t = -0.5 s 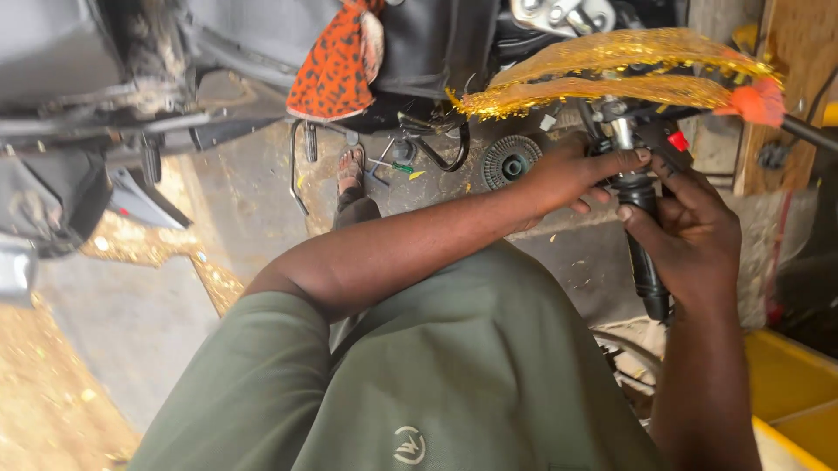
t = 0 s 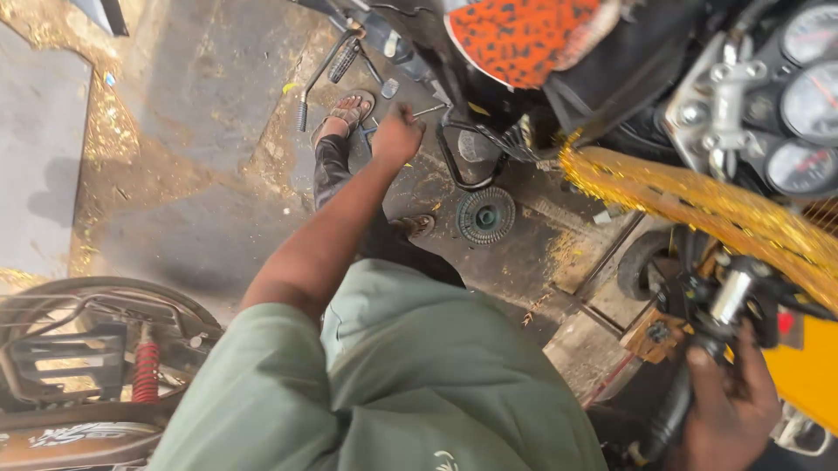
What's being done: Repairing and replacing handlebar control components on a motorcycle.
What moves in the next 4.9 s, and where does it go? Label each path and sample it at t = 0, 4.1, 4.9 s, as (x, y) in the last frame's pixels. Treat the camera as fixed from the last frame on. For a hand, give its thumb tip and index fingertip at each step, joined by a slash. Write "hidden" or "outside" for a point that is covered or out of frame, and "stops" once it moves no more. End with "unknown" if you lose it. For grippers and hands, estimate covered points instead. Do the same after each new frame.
black switch housing with red kill switch: (766, 321) hidden outside
black throttle grip: (676, 399) hidden outside
left hand: (425, 121)/(408, 109) outside unknown

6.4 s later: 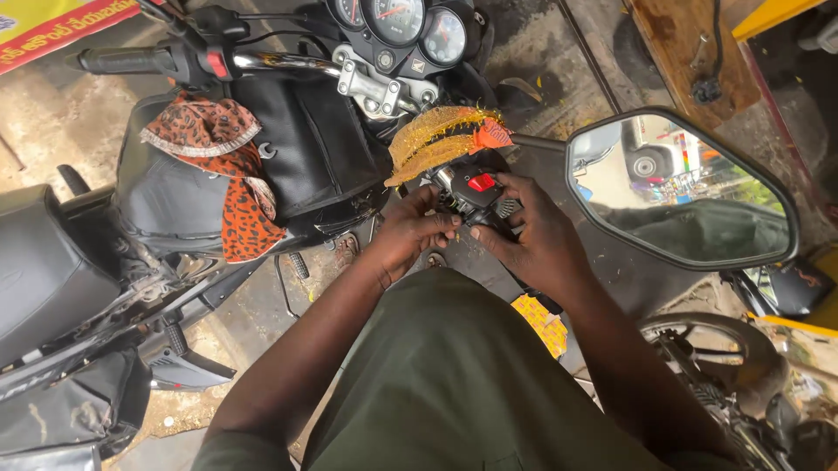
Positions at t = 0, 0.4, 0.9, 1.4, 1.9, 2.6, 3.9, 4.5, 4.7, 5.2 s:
black switch housing with red kill switch: (475, 188) (477, 179) (478, 175) (475, 170) (469, 172) (462, 182) (444, 186) stops
black throttle grip: (521, 264) (489, 230) (484, 226) (484, 219) (484, 240) (479, 239) (471, 213) stops
left hand: (452, 219)/(453, 203) (438, 204)/(441, 198) (438, 201)/(443, 197) (436, 179)/(445, 190) (440, 171)/(444, 177) (445, 182)/(457, 185) (441, 166)/(454, 179) (446, 167)/(452, 179) (446, 162)/(448, 173) (448, 165)/(458, 182)
right hand: (477, 237)/(506, 177) (467, 241)/(509, 189) (462, 235)/(505, 184) (464, 226)/(512, 168) (467, 194)/(486, 154) (460, 194)/(473, 161) (428, 206)/(464, 170) (428, 207)/(462, 175) (431, 207)/(467, 172) (427, 214)/(474, 177)

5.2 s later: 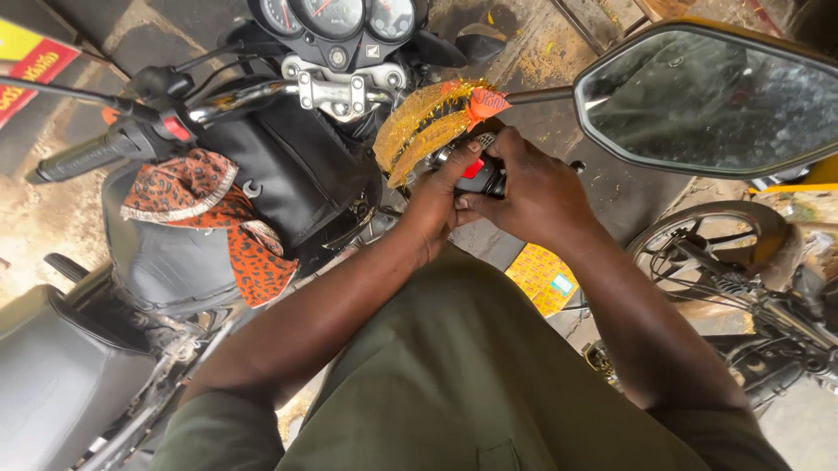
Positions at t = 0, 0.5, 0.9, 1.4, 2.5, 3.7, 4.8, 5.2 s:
black switch housing with red kill switch: (475, 171) (471, 177) (469, 176) (461, 170) (475, 135) (514, 137) (522, 140) (501, 145)
black throttle grip: (504, 187) (497, 192) hidden hidden (523, 202) (549, 203) (555, 183) (550, 182)
left hand: (469, 149)/(481, 162) (471, 153)/(469, 163) (468, 155)/(471, 162) (463, 146)/(469, 151) (425, 154)/(456, 150) (475, 163)/(484, 176) (484, 163)/(505, 165) (468, 156)/(489, 165)
right hand: (465, 206)/(501, 151) (460, 204)/(488, 148) (465, 208)/(490, 147) (451, 200)/(483, 147) (479, 156)/(476, 130) (519, 183)/(524, 123) (533, 207)/(550, 155) (536, 201)/(543, 188)

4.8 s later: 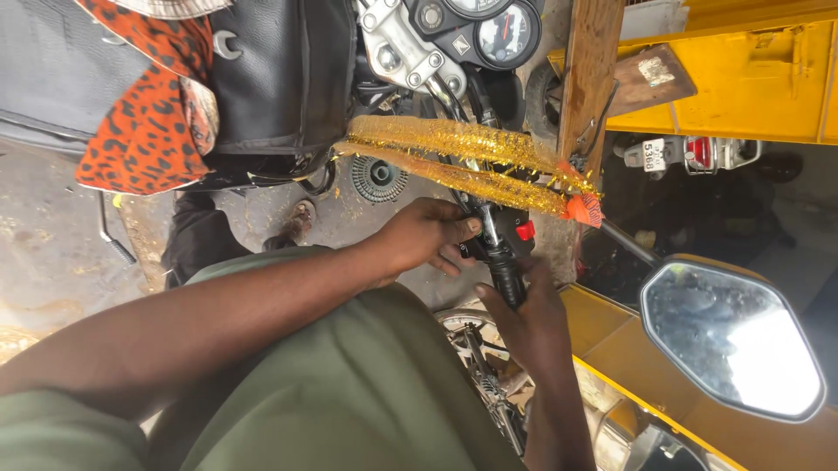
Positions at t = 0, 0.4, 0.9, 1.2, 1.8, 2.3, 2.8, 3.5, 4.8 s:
black switch housing with red kill switch: (516, 232) (500, 222) (506, 221) (506, 226) (513, 221) (504, 224) (507, 240) (513, 240) (503, 231)
black throttle grip: (508, 283) (503, 277) (506, 296) (518, 320) (510, 305) (512, 292) (504, 293) (506, 311) (500, 275)
left hand: (478, 223)/(481, 234) (473, 207)/(473, 224) (473, 209)/(473, 224) (476, 214)/(458, 214) (469, 239)/(457, 225) (468, 218)/(452, 201) (492, 223)/(466, 189) (493, 221)/(454, 179) (484, 216)/(475, 198)
right hand: (479, 287)/(519, 258) (486, 285)/(490, 275) (484, 291)/(486, 275) (501, 270)/(528, 226) (525, 247)/(525, 218) (493, 266)/(529, 225) (462, 267)/(530, 216) (469, 262)/(525, 219) (465, 263)/(536, 216)

